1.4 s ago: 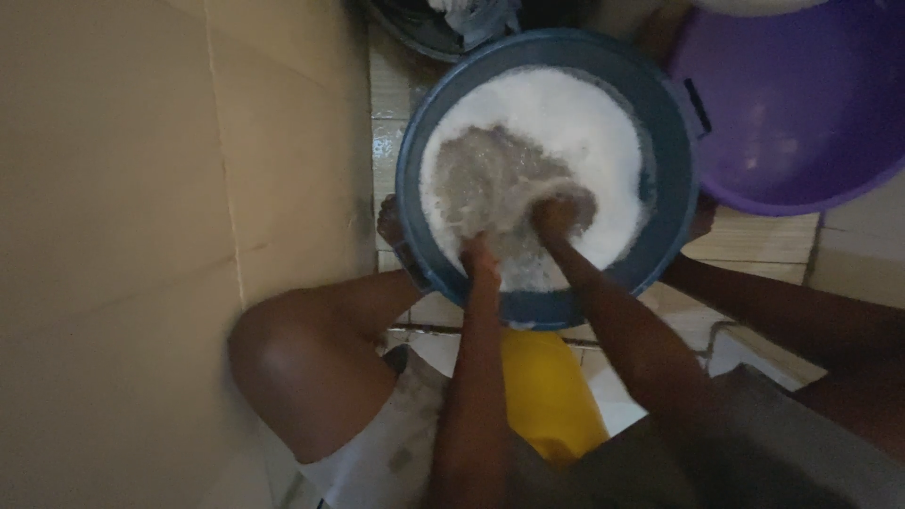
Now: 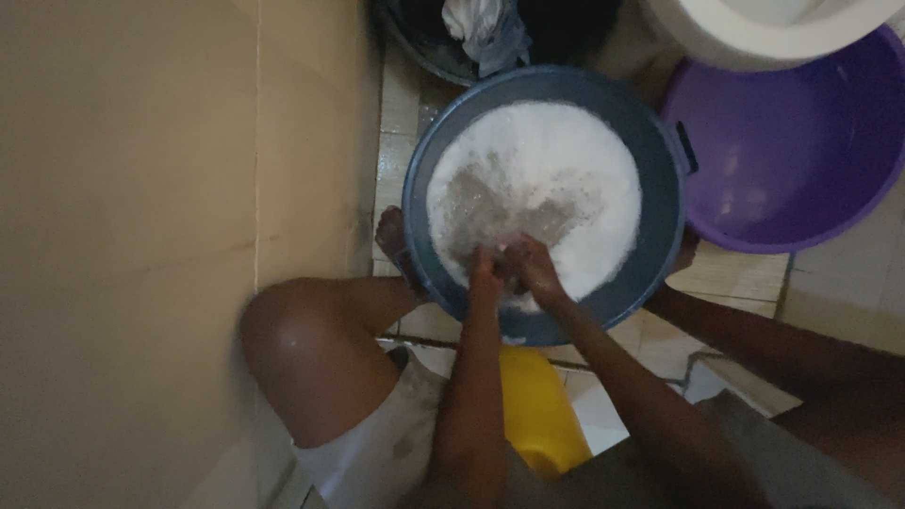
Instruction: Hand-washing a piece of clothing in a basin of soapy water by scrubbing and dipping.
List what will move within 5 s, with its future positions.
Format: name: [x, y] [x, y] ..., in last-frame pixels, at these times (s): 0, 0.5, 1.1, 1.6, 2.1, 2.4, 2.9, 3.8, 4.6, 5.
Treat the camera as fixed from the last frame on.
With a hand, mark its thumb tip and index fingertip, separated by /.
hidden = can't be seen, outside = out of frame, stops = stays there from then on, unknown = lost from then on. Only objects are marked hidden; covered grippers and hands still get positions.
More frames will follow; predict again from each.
small dark brown cloth: [506, 263] [497, 216] [417, 157] [410, 159] stops
left hand: [491, 225]/[484, 247] [489, 190]/[496, 201] [422, 166]/[394, 157] [444, 202]/[434, 186] [462, 216]/[463, 207] [454, 231]/[448, 227] [490, 224]/[484, 238] [532, 246]/[514, 222] [559, 222]/[545, 185] [561, 222]/[547, 189]
right hand: [508, 238]/[503, 246] [506, 205]/[512, 207] [486, 191]/[495, 183] [549, 232]/[542, 233] [507, 194]/[486, 179] [502, 216]/[503, 200] [525, 234]/[523, 240] [636, 291]/[634, 305] [653, 285]/[650, 287] [687, 287]/[672, 278]

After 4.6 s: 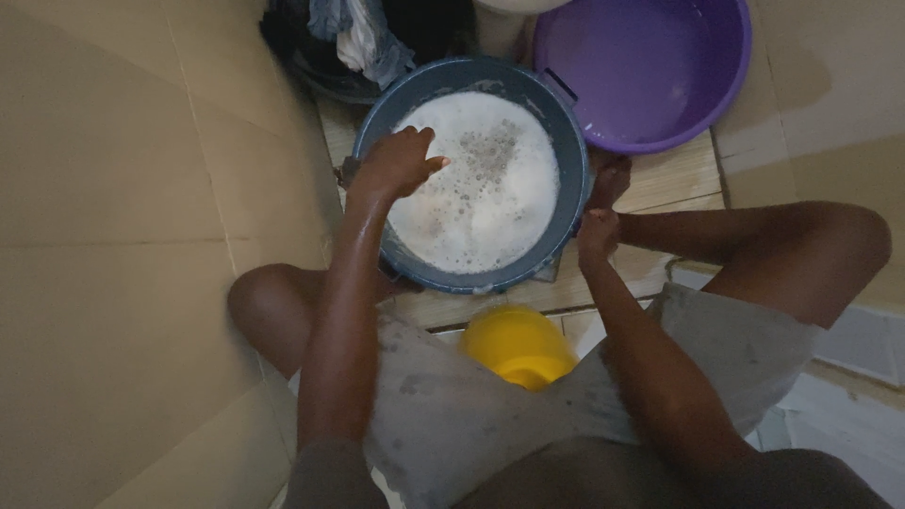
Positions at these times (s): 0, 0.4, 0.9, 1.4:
right hand: [593, 214]/[591, 216] [596, 193]/[589, 194] [574, 203]/[570, 195] [522, 161]/[517, 157]

